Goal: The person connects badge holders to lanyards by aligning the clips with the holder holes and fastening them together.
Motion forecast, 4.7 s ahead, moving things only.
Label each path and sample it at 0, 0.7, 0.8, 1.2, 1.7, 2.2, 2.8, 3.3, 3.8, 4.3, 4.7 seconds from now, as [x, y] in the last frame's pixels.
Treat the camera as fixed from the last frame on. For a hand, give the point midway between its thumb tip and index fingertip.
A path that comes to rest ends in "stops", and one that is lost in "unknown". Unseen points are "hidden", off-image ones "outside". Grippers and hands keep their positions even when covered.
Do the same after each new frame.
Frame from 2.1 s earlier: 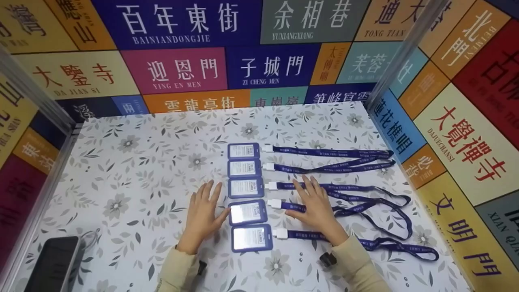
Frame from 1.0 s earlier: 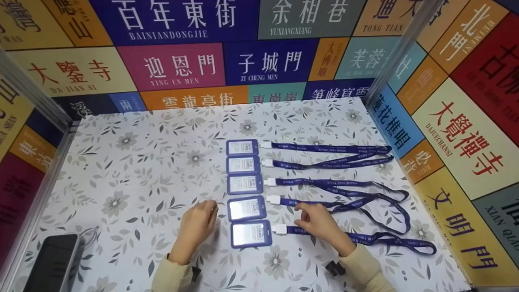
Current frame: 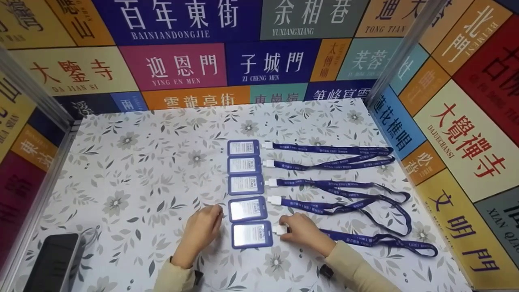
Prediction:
left hand: [226, 210] [244, 228] [244, 231] stops

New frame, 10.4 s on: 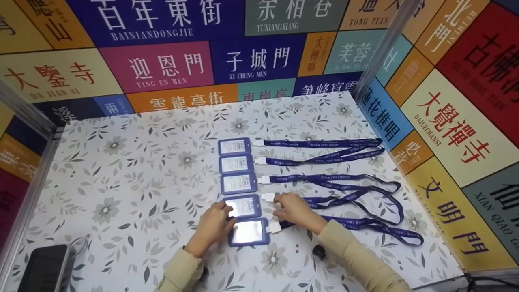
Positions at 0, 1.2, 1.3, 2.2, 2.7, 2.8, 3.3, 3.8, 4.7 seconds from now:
left hand: [239, 212] [235, 196] [235, 196] [234, 205] stops
right hand: [279, 205] [275, 195] [274, 195] [273, 197] [275, 201] [273, 201] [273, 203] [271, 203] [269, 201]

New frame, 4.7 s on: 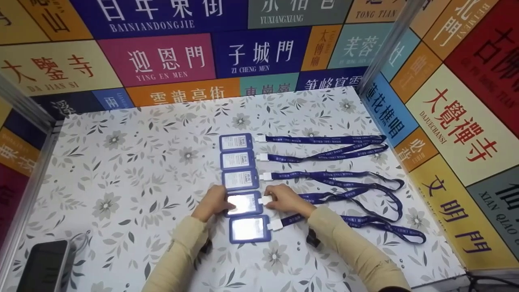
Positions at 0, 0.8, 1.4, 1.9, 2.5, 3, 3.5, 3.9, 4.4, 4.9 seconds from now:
left hand: [237, 201] [236, 196] [230, 192] [222, 187] [226, 176] [232, 175] stops
right hand: [271, 198] [275, 182] [274, 174] [270, 172] stops

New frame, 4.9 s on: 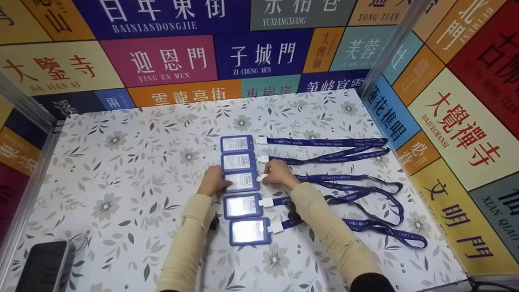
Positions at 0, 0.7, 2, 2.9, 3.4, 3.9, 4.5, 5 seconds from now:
left hand: [233, 175] [233, 175] [233, 178] [228, 174] [223, 174] [222, 174] [222, 163] [224, 159]
right hand: [270, 175] [268, 176] [268, 175] [274, 163] [271, 156] stops

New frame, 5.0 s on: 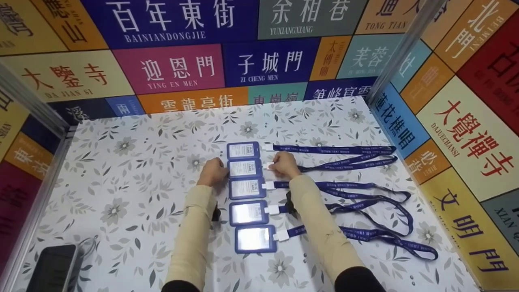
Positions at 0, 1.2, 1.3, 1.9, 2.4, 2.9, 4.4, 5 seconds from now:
right hand: [277, 162] [274, 161] [274, 161] [271, 161] [272, 162] [272, 162] [276, 142] [276, 143]

